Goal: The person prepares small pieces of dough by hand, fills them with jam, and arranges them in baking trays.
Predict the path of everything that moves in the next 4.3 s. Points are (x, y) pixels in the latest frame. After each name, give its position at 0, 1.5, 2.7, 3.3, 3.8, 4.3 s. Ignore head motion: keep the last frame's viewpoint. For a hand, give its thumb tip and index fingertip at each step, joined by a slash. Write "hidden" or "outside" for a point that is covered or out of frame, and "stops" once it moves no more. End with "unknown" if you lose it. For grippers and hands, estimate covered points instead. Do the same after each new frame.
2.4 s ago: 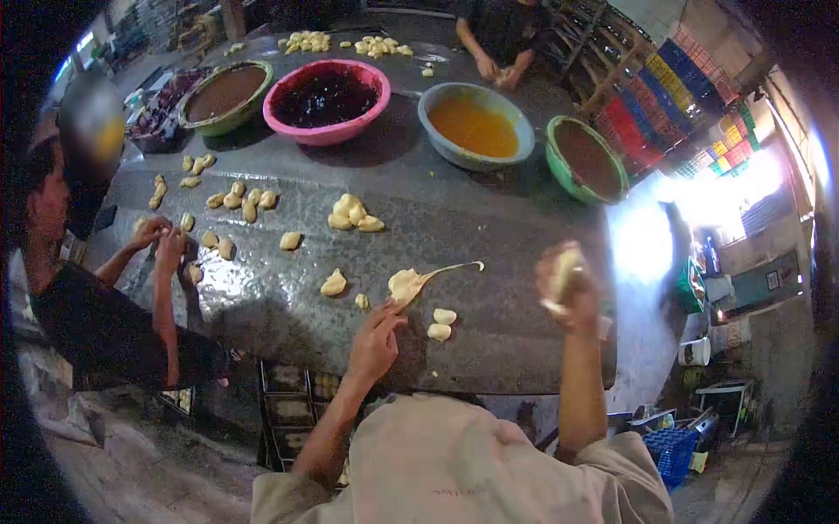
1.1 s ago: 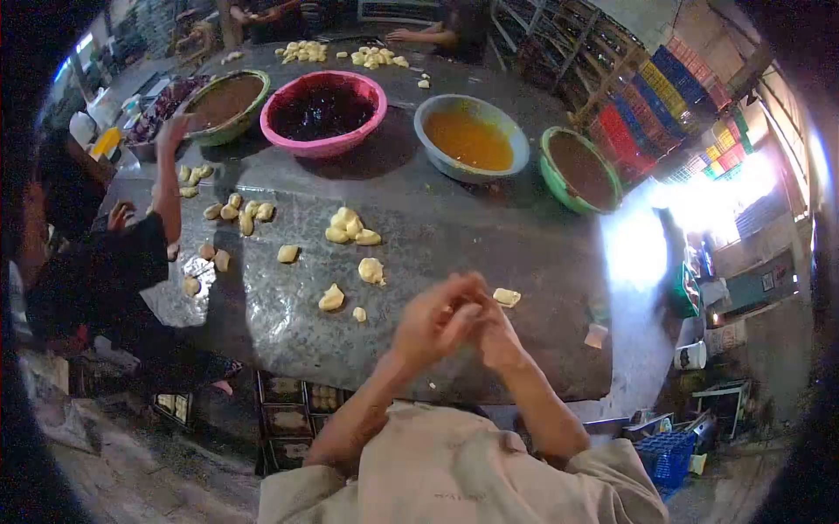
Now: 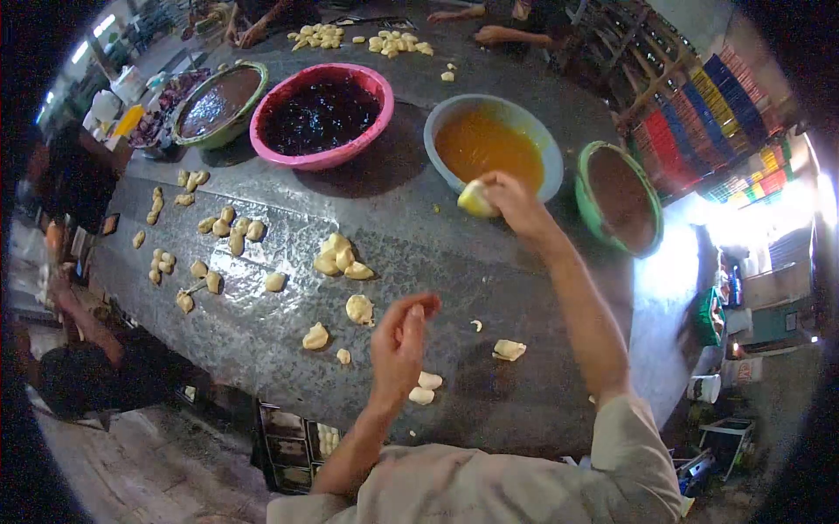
small pale dough piece: (476, 199) (431, 393) (427, 369) (436, 367) stops
small pale dough piece: (509, 350) (509, 350) (509, 350) (491, 361) (522, 363) (611, 217)
left hand: (424, 309)/(433, 297) (429, 397)/(438, 406) (424, 395)/(431, 406) (420, 406)/(420, 394) (549, 370)/(543, 335) (525, 325)/(524, 319)
right hand: (483, 193)/(478, 189) (429, 380)/(428, 369) (430, 370)/(430, 358) (496, 369)/(493, 360) (540, 361)/(527, 350) (615, 221)/(616, 212)

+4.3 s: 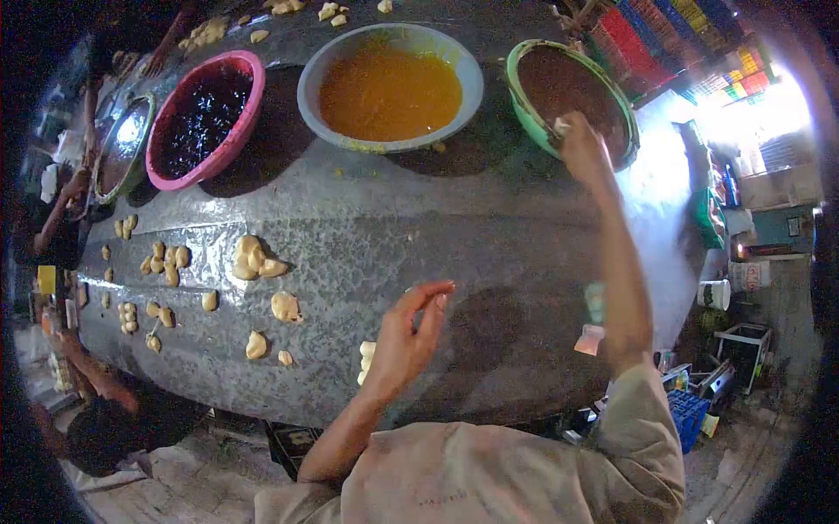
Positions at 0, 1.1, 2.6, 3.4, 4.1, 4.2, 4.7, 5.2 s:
small pale dough piece: (561, 127) (338, 424) (394, 381) stops
small pale dough piece: (285, 307) (285, 307) (285, 307) (336, 188) (392, 95) (368, 115) (312, 332) (310, 392)
left hand: (445, 300)/(449, 288) (320, 450)/(320, 431) (310, 433)/(313, 422) (290, 402)/(279, 387) (329, 304)/(328, 280) (312, 301)/(319, 283) (269, 341)/(306, 329) (300, 427)/(307, 418)
right hand: (566, 131)/(565, 119) (346, 439)/(338, 427) (385, 400)/(379, 375) (328, 367)/(321, 357) (388, 97)/(392, 92) (365, 118)/(367, 112) (303, 340)/(301, 328) (302, 409)/(305, 399)

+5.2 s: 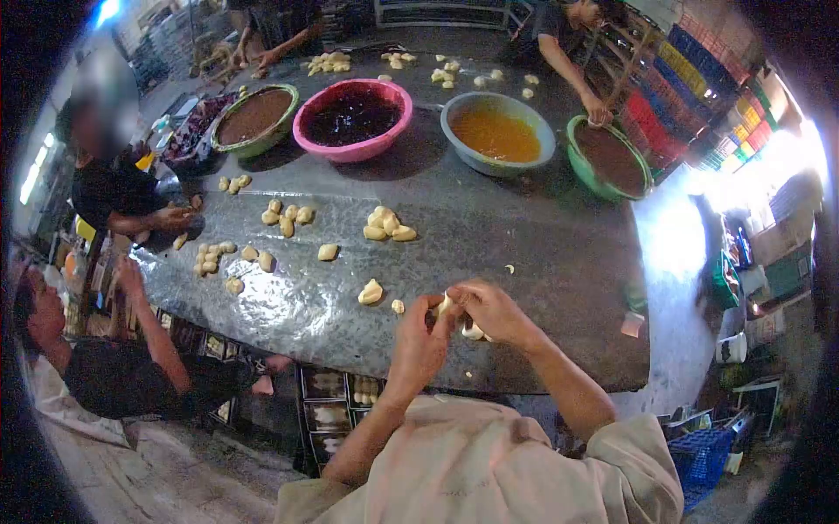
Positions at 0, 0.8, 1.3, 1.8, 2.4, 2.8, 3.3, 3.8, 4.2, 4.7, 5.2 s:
small pale dough piece: (446, 305) (497, 311) (497, 303) (499, 321) stops
small pale dough piece: (371, 292) (371, 292) (371, 292) (371, 292) (390, 272) (407, 254) (340, 142) (393, 274) (431, 303) (468, 327) (502, 312)
left hand: (450, 312)/(450, 313) (489, 304)/(503, 320) (490, 289)/(492, 287) (405, 329)/(410, 323) (368, 319)/(357, 307) (420, 242)/(381, 213) (364, 257)/(366, 251) (380, 270)/(395, 269) (432, 303)/(433, 307) (463, 324)/(478, 331) (505, 295)/(501, 308)
right hand: (451, 302)/(448, 302) (501, 290)/(497, 280) (507, 299)/(504, 291) (500, 316)/(504, 303) (372, 318)/(365, 317) (405, 241)/(390, 242) (338, 141)/(341, 137) (406, 280)/(398, 263) (442, 289)/(437, 284) (486, 333)/(477, 325) (506, 292)/(496, 300)

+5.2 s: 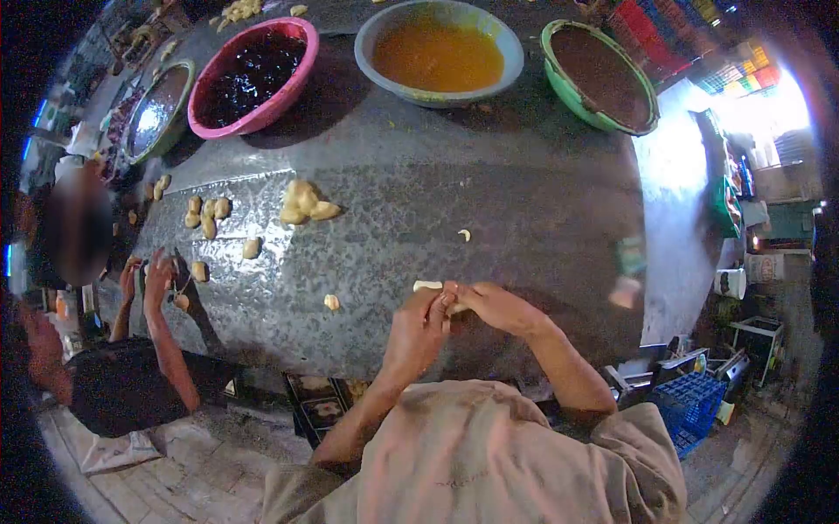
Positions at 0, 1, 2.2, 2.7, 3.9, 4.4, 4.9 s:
small pale dough piece: (325, 211) (322, 207) (446, 88) (381, 267) (446, 327) (469, 299) (469, 329)
left hand: (447, 297)/(447, 305) (302, 364)/(309, 351) (391, 246)/(395, 230) (340, 273)/(378, 262) (438, 337)/(451, 350) (465, 299)/(466, 285) (352, 344)/(355, 328)
right hand: (449, 290)/(441, 291) (310, 222)/(310, 201) (444, 79)/(447, 74) (380, 269)/(370, 260) (441, 328)/(442, 311) (477, 306)/(475, 289) (456, 350)/(463, 322)

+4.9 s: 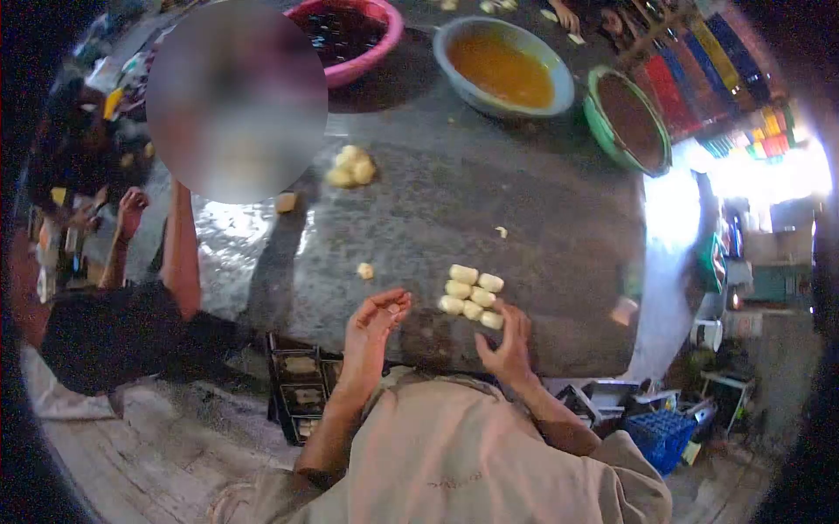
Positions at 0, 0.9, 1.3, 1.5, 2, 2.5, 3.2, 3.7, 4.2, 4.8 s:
small pale dough piece: (340, 177) (411, 302) (520, 280) (558, 256) (611, 145) (409, 284) (407, 311) (478, 310) (510, 291) hidden
left hand: (394, 309)/(398, 295) (403, 311)/(396, 289) (563, 277)/(562, 248) (587, 264)/(571, 218) (536, 243)/(533, 232) (407, 288)/(424, 289) (376, 315)/(379, 303) (478, 309)/(474, 325) (501, 272)/(501, 262) (346, 316)/(354, 307)
right hand: (483, 335)/(497, 306) (417, 294)/(411, 299) (549, 269)/(537, 265) (582, 233)/(572, 226) (619, 134)/(618, 132) (428, 311)/(424, 294) (411, 326)/(407, 306) (485, 299)/(483, 288) (516, 293)/(514, 276) (392, 213)/(403, 194)

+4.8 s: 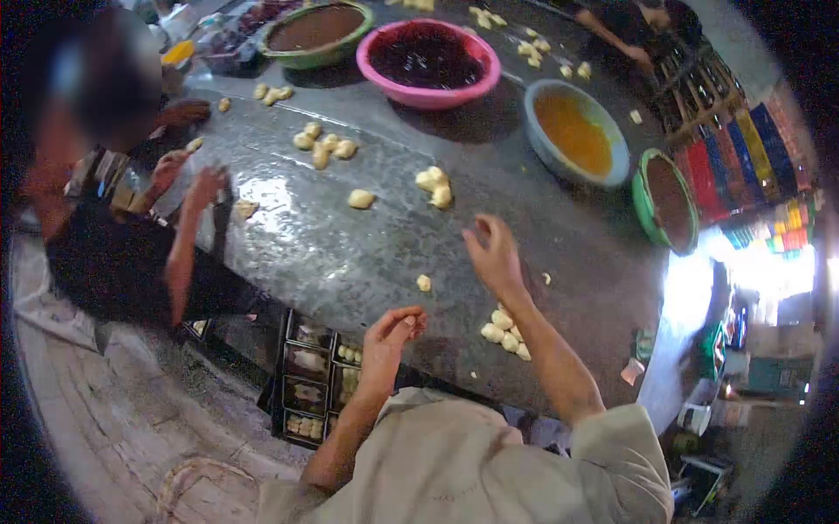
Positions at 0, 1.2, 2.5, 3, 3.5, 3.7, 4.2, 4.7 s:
pale dough lump: (434, 186) (454, 275) (548, 208) (565, 166) (456, 298) (464, 318) (471, 311) (525, 322)
left hand: (412, 317)/(418, 311) (427, 261)/(434, 255) (575, 267)/(555, 227) (531, 255)/(529, 248) (466, 305)/(476, 307) (471, 320)/(472, 325) (476, 309)/(481, 303) (542, 318)/(545, 332)
right hand: (467, 237)/(480, 223) (476, 272)/(473, 258) (582, 195)/(575, 192) (583, 163)/(575, 160) (483, 340)/(480, 309) (483, 331)/(486, 298) (505, 324)/(496, 307) (548, 309)/(546, 296)

